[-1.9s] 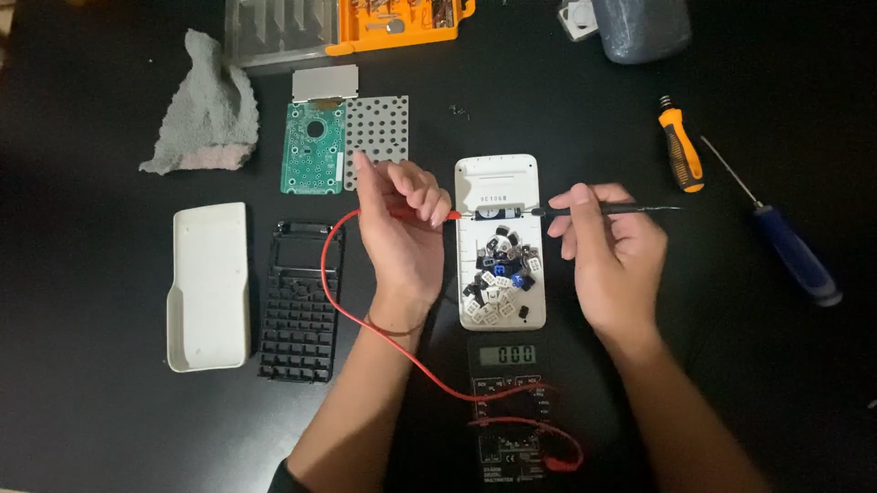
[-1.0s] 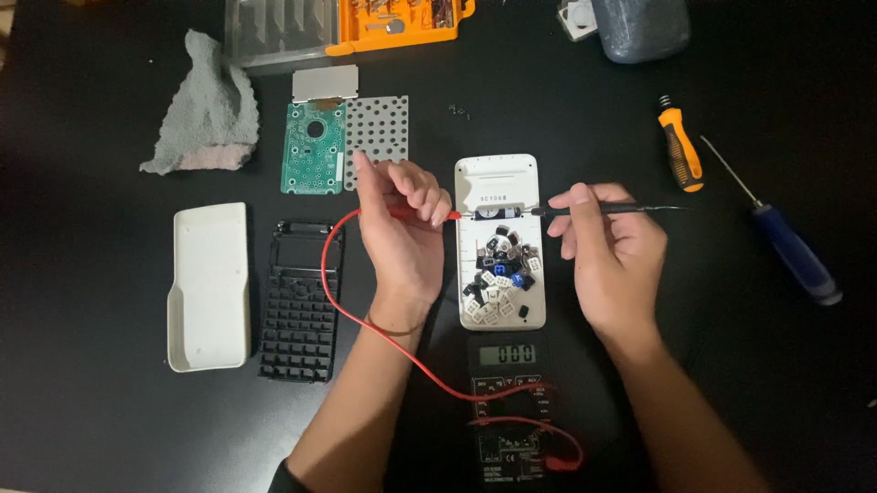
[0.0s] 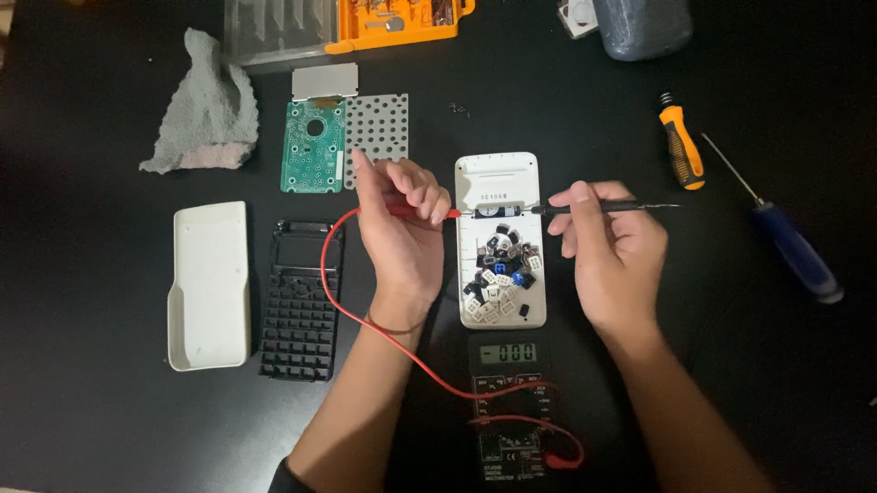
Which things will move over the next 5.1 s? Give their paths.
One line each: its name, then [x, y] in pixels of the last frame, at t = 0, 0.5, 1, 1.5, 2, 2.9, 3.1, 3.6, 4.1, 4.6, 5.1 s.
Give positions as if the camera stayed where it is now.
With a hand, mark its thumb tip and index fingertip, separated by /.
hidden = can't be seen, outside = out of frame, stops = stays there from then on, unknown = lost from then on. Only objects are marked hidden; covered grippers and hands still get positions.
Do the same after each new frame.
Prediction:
red multimeter probe with lead: [414, 212] [414, 213] [414, 213] [413, 218] [484, 448] [446, 371] [452, 362] [467, 352] [467, 350] [455, 361] [409, 387]
black multimeter probe with lead: [596, 208] [596, 208] [598, 207] [605, 204] [610, 231] [526, 289] [524, 289] [522, 287] [525, 287] [584, 244] [597, 220]
left hand: [349, 156]/[406, 191] [352, 155]/[408, 192] [345, 155]/[403, 193] [343, 154]/[396, 201] [572, 436]/[563, 421] [514, 425]/[508, 435] [517, 420]/[505, 428] [523, 418]/[503, 425] [519, 419]/[501, 424] [537, 413]/[537, 418] [510, 391]/[450, 405]
right hand: [585, 188]/[555, 205] [582, 189]/[554, 206] [584, 187]/[554, 205] [596, 183]/[561, 201] [587, 210]/[564, 212] [502, 263]/[505, 264] [500, 262]/[502, 268] [496, 259]/[504, 264] [501, 263]/[503, 266] [549, 230]/[536, 226] [585, 200]/[555, 211]

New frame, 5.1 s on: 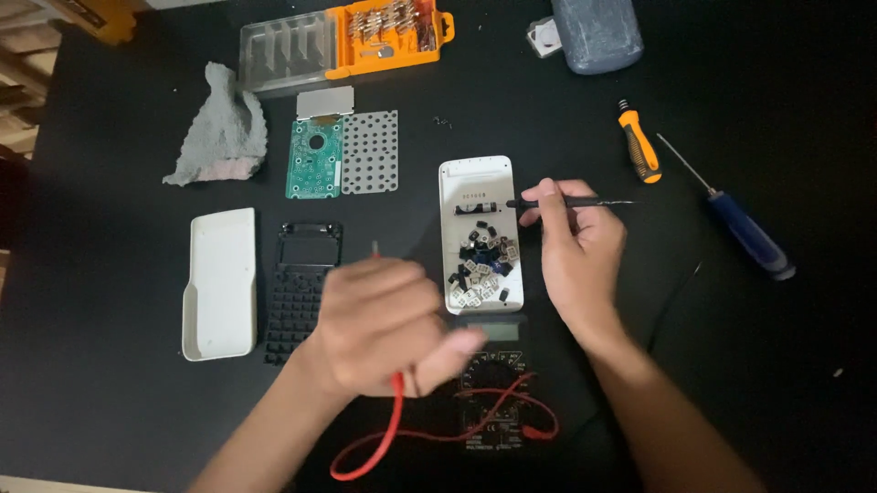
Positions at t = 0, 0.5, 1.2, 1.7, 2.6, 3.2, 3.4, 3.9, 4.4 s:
red multimeter probe with lead: [388, 329] [356, 217] [374, 208] [379, 209] [391, 208] stops
left hand: [470, 325]/[425, 349] [307, 156]/[347, 231] [313, 165]/[350, 213] [318, 171]/[355, 215] [331, 164]/[371, 210] stops

